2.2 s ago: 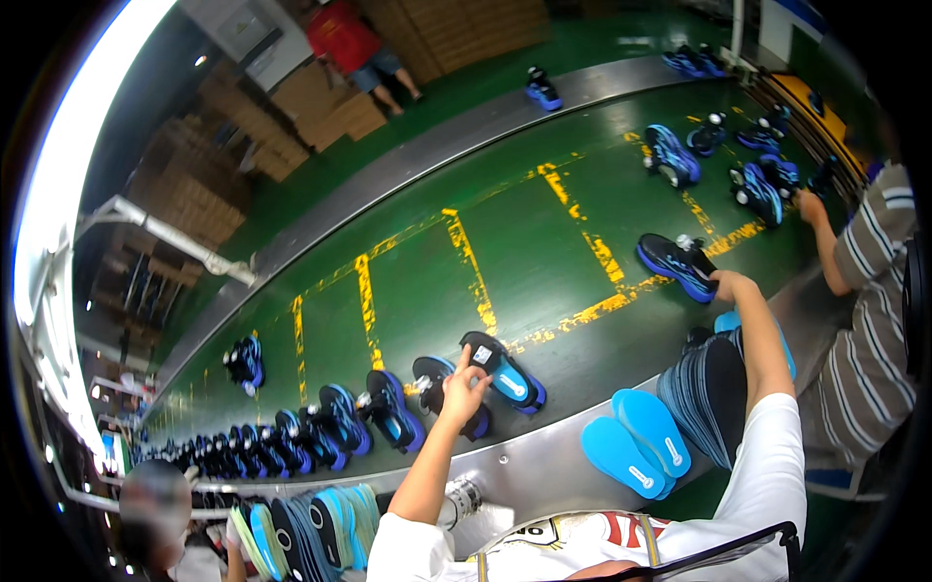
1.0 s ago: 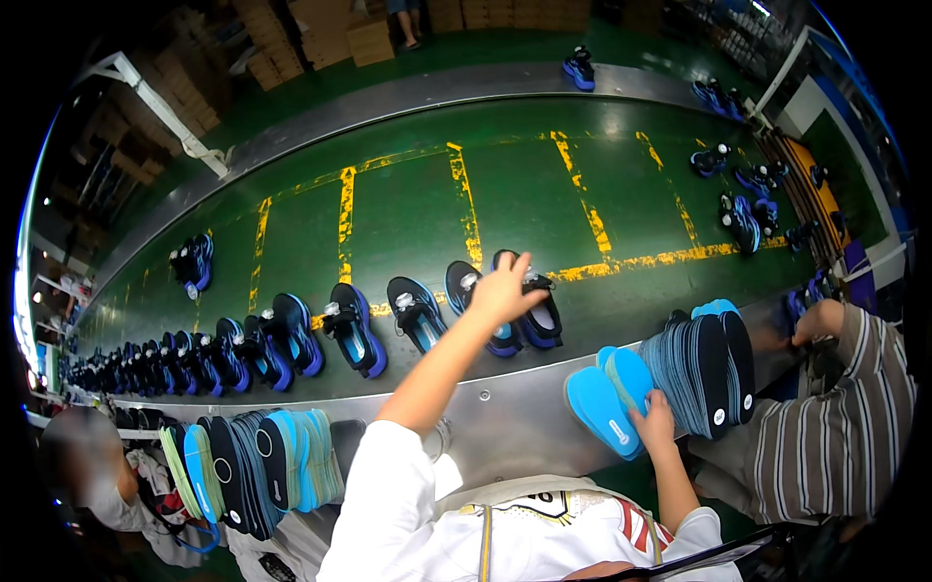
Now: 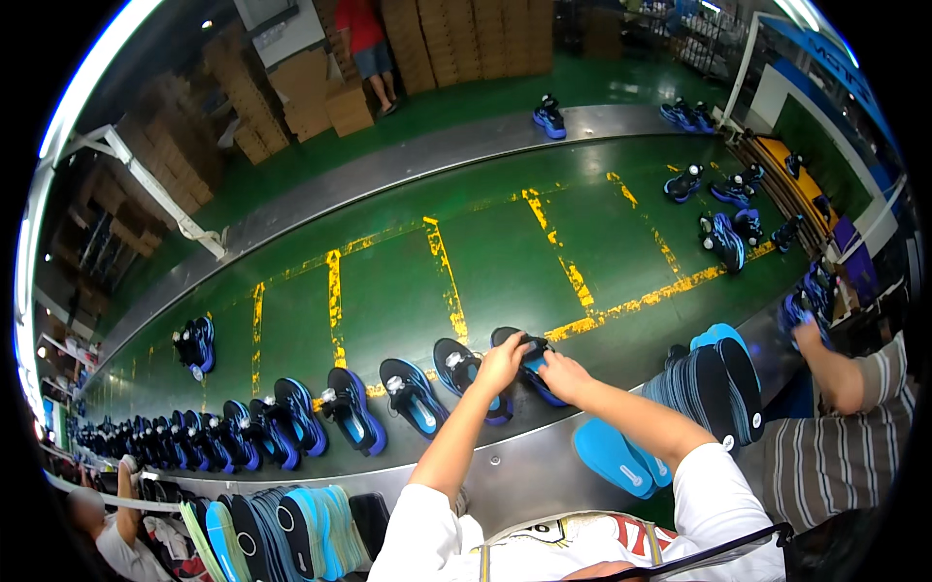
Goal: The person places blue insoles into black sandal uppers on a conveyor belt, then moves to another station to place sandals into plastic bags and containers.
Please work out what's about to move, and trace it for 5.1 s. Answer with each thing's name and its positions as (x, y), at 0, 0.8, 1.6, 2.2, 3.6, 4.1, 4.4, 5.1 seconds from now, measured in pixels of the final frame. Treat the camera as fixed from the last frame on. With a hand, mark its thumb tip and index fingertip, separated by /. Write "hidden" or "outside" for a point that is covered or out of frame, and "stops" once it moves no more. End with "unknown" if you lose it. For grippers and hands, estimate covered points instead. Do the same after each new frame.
black shoe with blue-purple sole: hidden (689, 270) (689, 270) (689, 270) (573, 337) (589, 345) stops
light blue insole: (539, 370) hidden (545, 370) (562, 378) stops
light blue insole: hidden hidden hidden (655, 430) (669, 414) (619, 352) (594, 344) (589, 348)
left hand: (527, 347)/(523, 334) (529, 339)/(522, 336) (529, 339)/(519, 326) (525, 358)/(517, 341) (585, 346)/(581, 308) (588, 316)/(574, 317) stops
right hand: (544, 374)/(548, 372) (545, 378)/(546, 376) (552, 392)/(558, 387) (655, 296)/(653, 282) (650, 466)/(661, 447) (636, 367)/(639, 366) (601, 355)/(603, 353) (600, 359)/(599, 359)

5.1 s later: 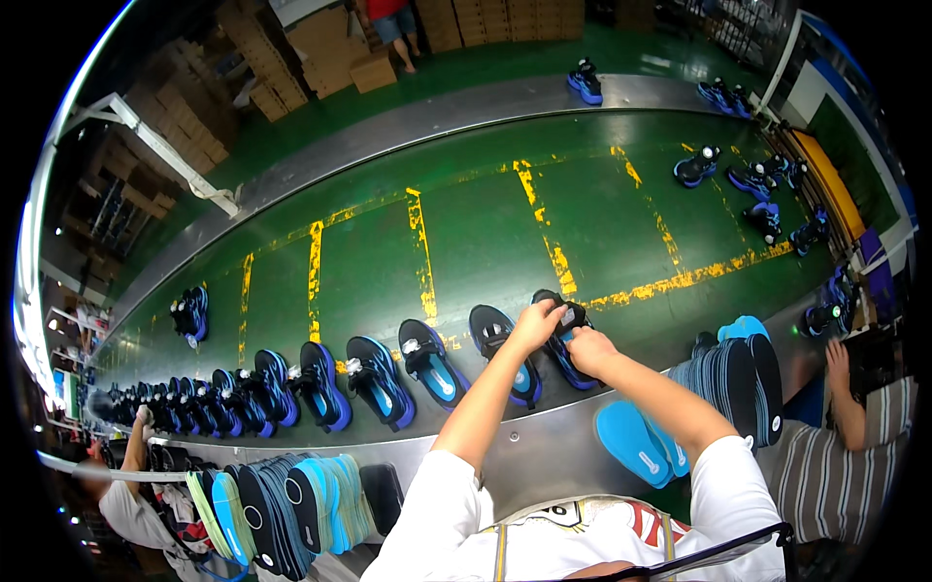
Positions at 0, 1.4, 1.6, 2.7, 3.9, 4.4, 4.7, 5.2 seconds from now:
black shoe with blue-purple sole: hidden (734, 254) (730, 250) (603, 311) stops
light blue insole: (566, 340) (595, 355) stops
light blue insole: hidden (671, 417) (671, 417) (673, 392) (690, 397) (717, 372) (681, 327) (686, 313)
left hand: (564, 309)/(556, 310) (551, 321)/(553, 310) (557, 333)/(552, 331) (553, 346)/(547, 340) (521, 339)/(513, 335) (553, 302)/(548, 291) (606, 289)/(598, 304) (624, 307)/(610, 291)
right hand: (576, 354)/(576, 354) (630, 311)/(621, 294) (723, 281)/(720, 261) (671, 405)/(675, 383) (698, 430)/(711, 405) (718, 401)/(724, 379) (693, 357)/(693, 337) (693, 307)/(683, 313)

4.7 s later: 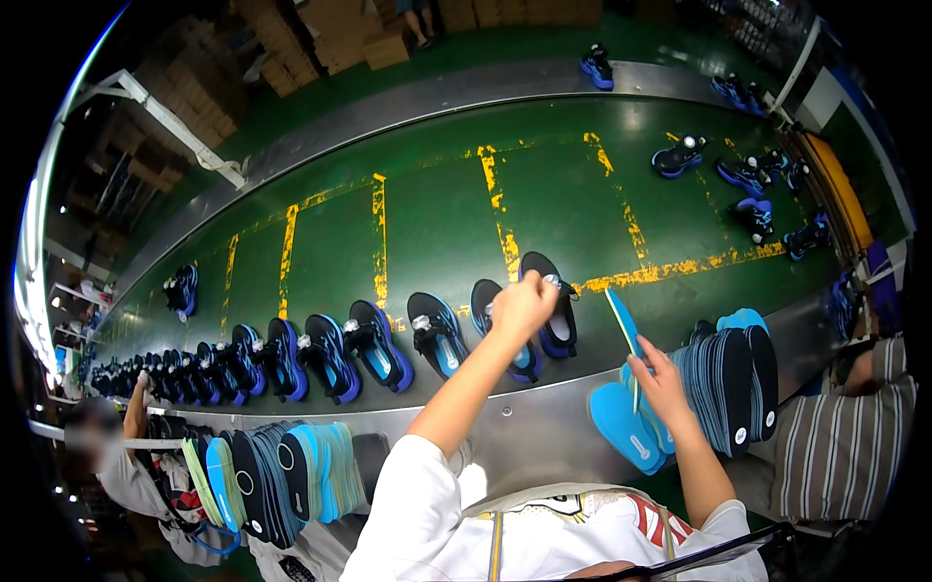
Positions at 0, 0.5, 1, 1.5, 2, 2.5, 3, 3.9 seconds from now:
black shoe with blue-purple sole: (549, 304) (550, 303) (555, 306) (575, 311) (572, 308) (570, 313) (568, 315) (554, 316)
light blue insole: (626, 327) (632, 313) (616, 315) (591, 316) (588, 316) (576, 318) (565, 318) (568, 328)
left hand: (543, 282)/(535, 296) (563, 301)/(550, 283) (569, 272)/(551, 270) (592, 297)/(577, 277) (588, 283)/(569, 282) (580, 284)/(563, 275) (562, 281)/(545, 275) (537, 307)/(537, 298)
right hand: (633, 361)/(639, 339) (638, 308)/(629, 313) (613, 308)/(616, 321) (590, 329)/(594, 321) (599, 334)/(600, 330) (584, 328)/(585, 325) (571, 332)/(574, 330) (745, 264)/(745, 252)

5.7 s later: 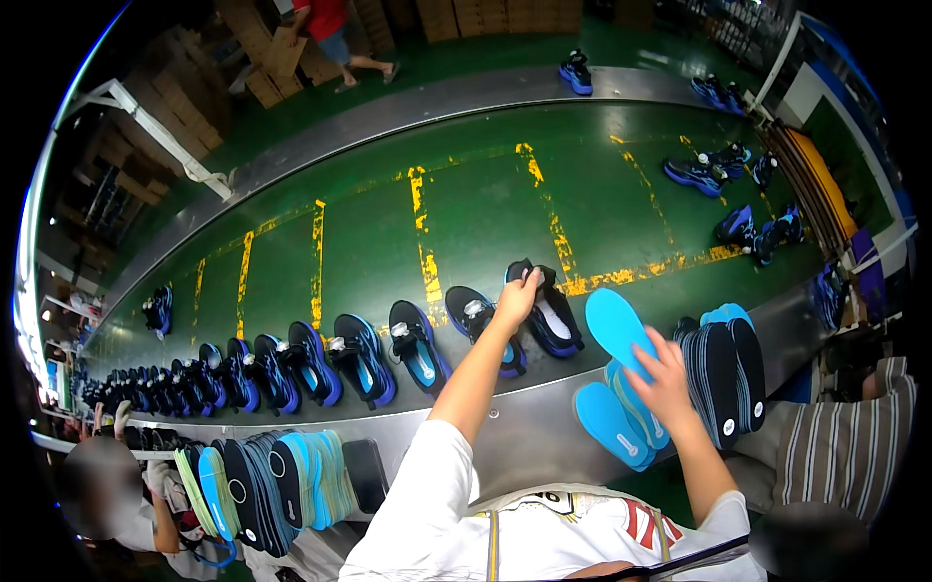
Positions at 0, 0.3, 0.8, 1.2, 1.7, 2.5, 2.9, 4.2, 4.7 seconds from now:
black shoe with blue-purple sole: (545, 308) (548, 310) (556, 307) (554, 309) (555, 310) (547, 308) (547, 308) (563, 313) (562, 314)
light blue insole: (622, 333) (564, 314) (565, 313) (558, 311) (556, 312) (560, 313) (575, 326) stops
left hand: (548, 271)/(538, 290) (542, 270)/(537, 298) (550, 272)/(533, 275) (550, 273)/(539, 276) (550, 275)/(537, 267) (541, 296)/(537, 289) (538, 293)/(525, 285) (506, 429)/(503, 427) (517, 437)/(514, 427)
right hand: (637, 374)/(643, 354) (580, 331)/(582, 329) (567, 334)/(575, 321) (566, 326)/(566, 323) (566, 330)/(566, 328) (562, 356)/(568, 336) (588, 375)/(586, 343) (574, 338)/(571, 320) (632, 419)/(630, 412)

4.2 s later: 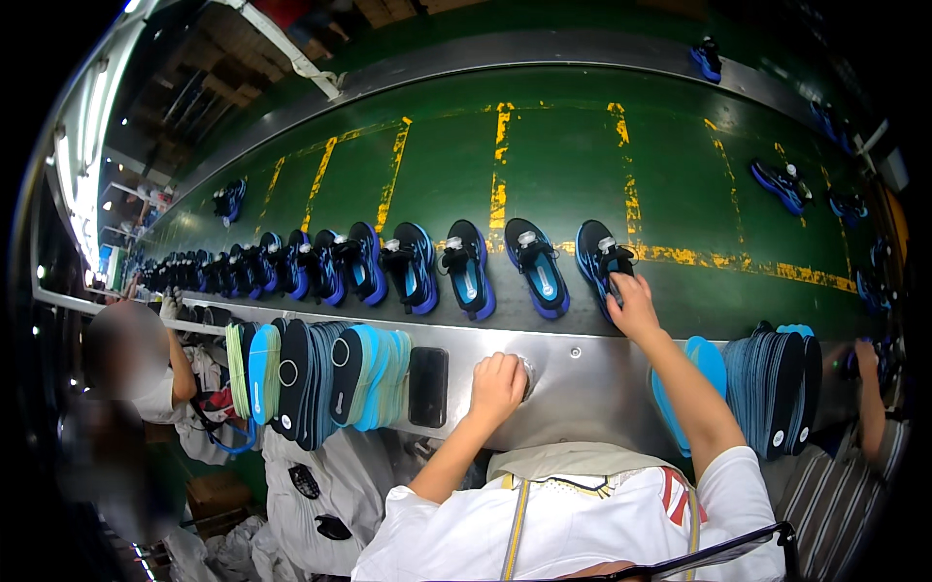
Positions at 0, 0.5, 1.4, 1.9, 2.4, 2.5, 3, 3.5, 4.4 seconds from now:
black shoe with blue-purple sole: hidden hidden (831, 277) (803, 273) (746, 247) (715, 245) (676, 263) (672, 267) (684, 276)
light blue insole: (705, 371) (705, 371) (705, 371) (705, 371) (705, 371) (705, 371) (723, 372) (739, 304) (680, 285)
left hand: (519, 367)/(516, 364) (528, 378)/(528, 367) (540, 374)/(524, 336) (540, 386)/(522, 354) (529, 395)/(512, 367) (534, 386)/(513, 357) (677, 279)/(667, 239) (663, 242)/(651, 229) (674, 251)/(663, 242)
right hand: (610, 298)/(611, 280) (645, 398)/(645, 390) (771, 314)/(769, 303) (788, 296)/(795, 290) (731, 265)/(731, 266) (704, 278)/(704, 275) (722, 396)/(737, 379) (749, 349)/(752, 339) (684, 305)/(686, 296)

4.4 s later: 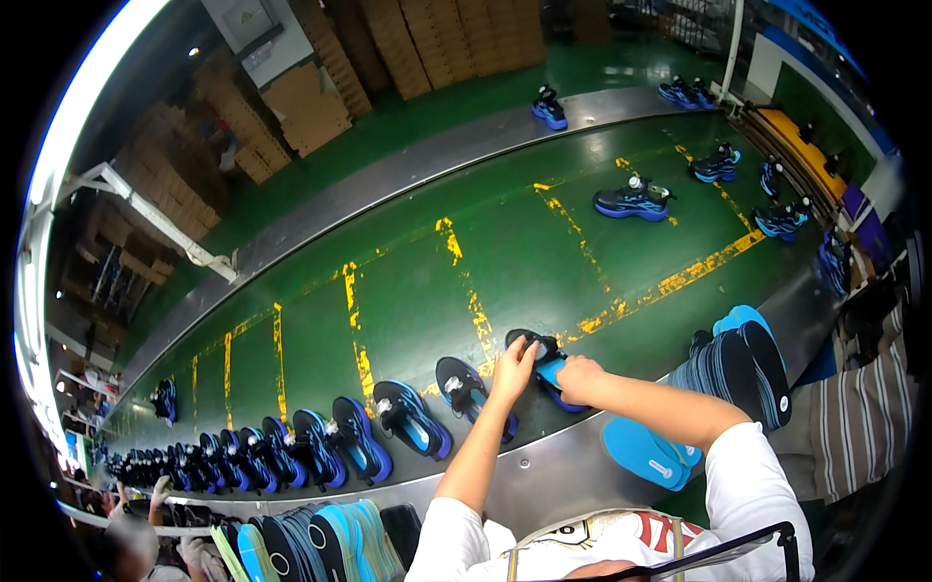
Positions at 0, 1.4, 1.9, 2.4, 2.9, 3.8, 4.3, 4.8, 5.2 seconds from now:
left hand: (532, 346)/(521, 339) (534, 359)/(534, 350) (482, 414)/(481, 409) (473, 529)/(471, 516) unknown
right hand: (564, 391)/(565, 379) (563, 400)/(567, 398) (586, 406)/(575, 386) (652, 532)/(649, 528) outside outside outside (807, 575)/(805, 574) unknown

